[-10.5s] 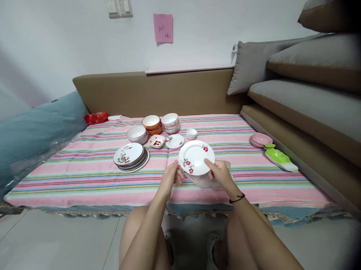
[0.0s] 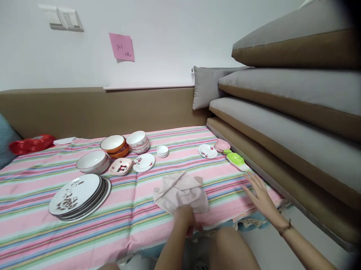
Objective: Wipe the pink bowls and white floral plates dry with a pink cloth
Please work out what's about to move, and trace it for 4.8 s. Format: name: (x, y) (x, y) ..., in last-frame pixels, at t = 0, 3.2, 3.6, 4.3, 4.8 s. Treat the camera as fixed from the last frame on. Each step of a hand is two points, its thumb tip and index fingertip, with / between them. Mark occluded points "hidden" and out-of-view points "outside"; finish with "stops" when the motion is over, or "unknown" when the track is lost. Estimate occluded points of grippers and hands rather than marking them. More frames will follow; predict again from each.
pink cloth: (181, 193) (181, 193) (181, 193) (180, 198) (181, 220)
left hand: (201, 233)/(191, 224) outside outside/(160, 247) (177, 262)/(168, 248) (170, 266)/(170, 232)
right hand: (244, 188)/(243, 177) outside outside/(188, 244) (178, 180)/(178, 178) (185, 252)/(177, 252)

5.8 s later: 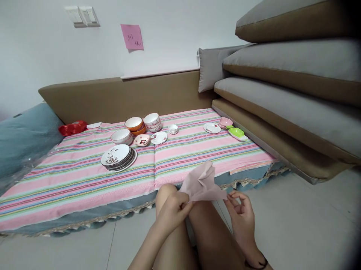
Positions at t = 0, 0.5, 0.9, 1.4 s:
left hand: (192, 201)/(184, 212) (198, 208)/(200, 197) (192, 198)/(196, 203) (192, 189)/(197, 195)
right hand: (225, 200)/(231, 200) (204, 202)/(204, 192) (216, 200)/(216, 203) (216, 201)/(217, 203)

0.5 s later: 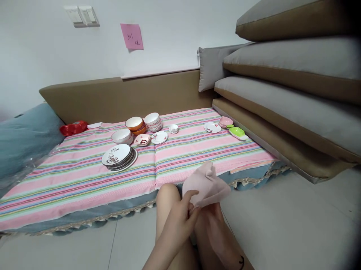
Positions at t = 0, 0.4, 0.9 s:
left hand: (198, 207)/(200, 196) (192, 197)/(197, 202) (193, 188)/(198, 194)
right hand: (204, 201)/(204, 191) (216, 199)/(217, 202) (217, 200)/(217, 202)

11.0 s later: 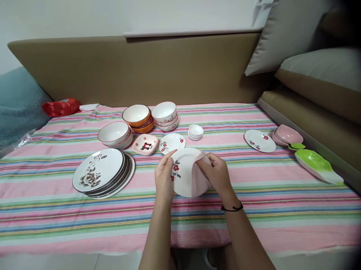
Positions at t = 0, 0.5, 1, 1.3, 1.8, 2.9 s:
white plate with red flowers: (190, 173) (193, 161) (194, 188) (193, 185) (193, 184) (191, 177)
pink cloth: (200, 175) (203, 173) (199, 194) (197, 189) (196, 191) (195, 185)
left hand: (173, 157)/(174, 150) (174, 154)/(180, 152) (198, 173)/(194, 166) (192, 169)/(185, 152) (192, 171)/(189, 152) (187, 162)/(186, 165)
right hand: (197, 159)/(203, 164) (208, 154)/(204, 149) (193, 163)/(200, 175) (196, 161)/(197, 149) (192, 167)/(189, 152) (195, 162)/(196, 160)

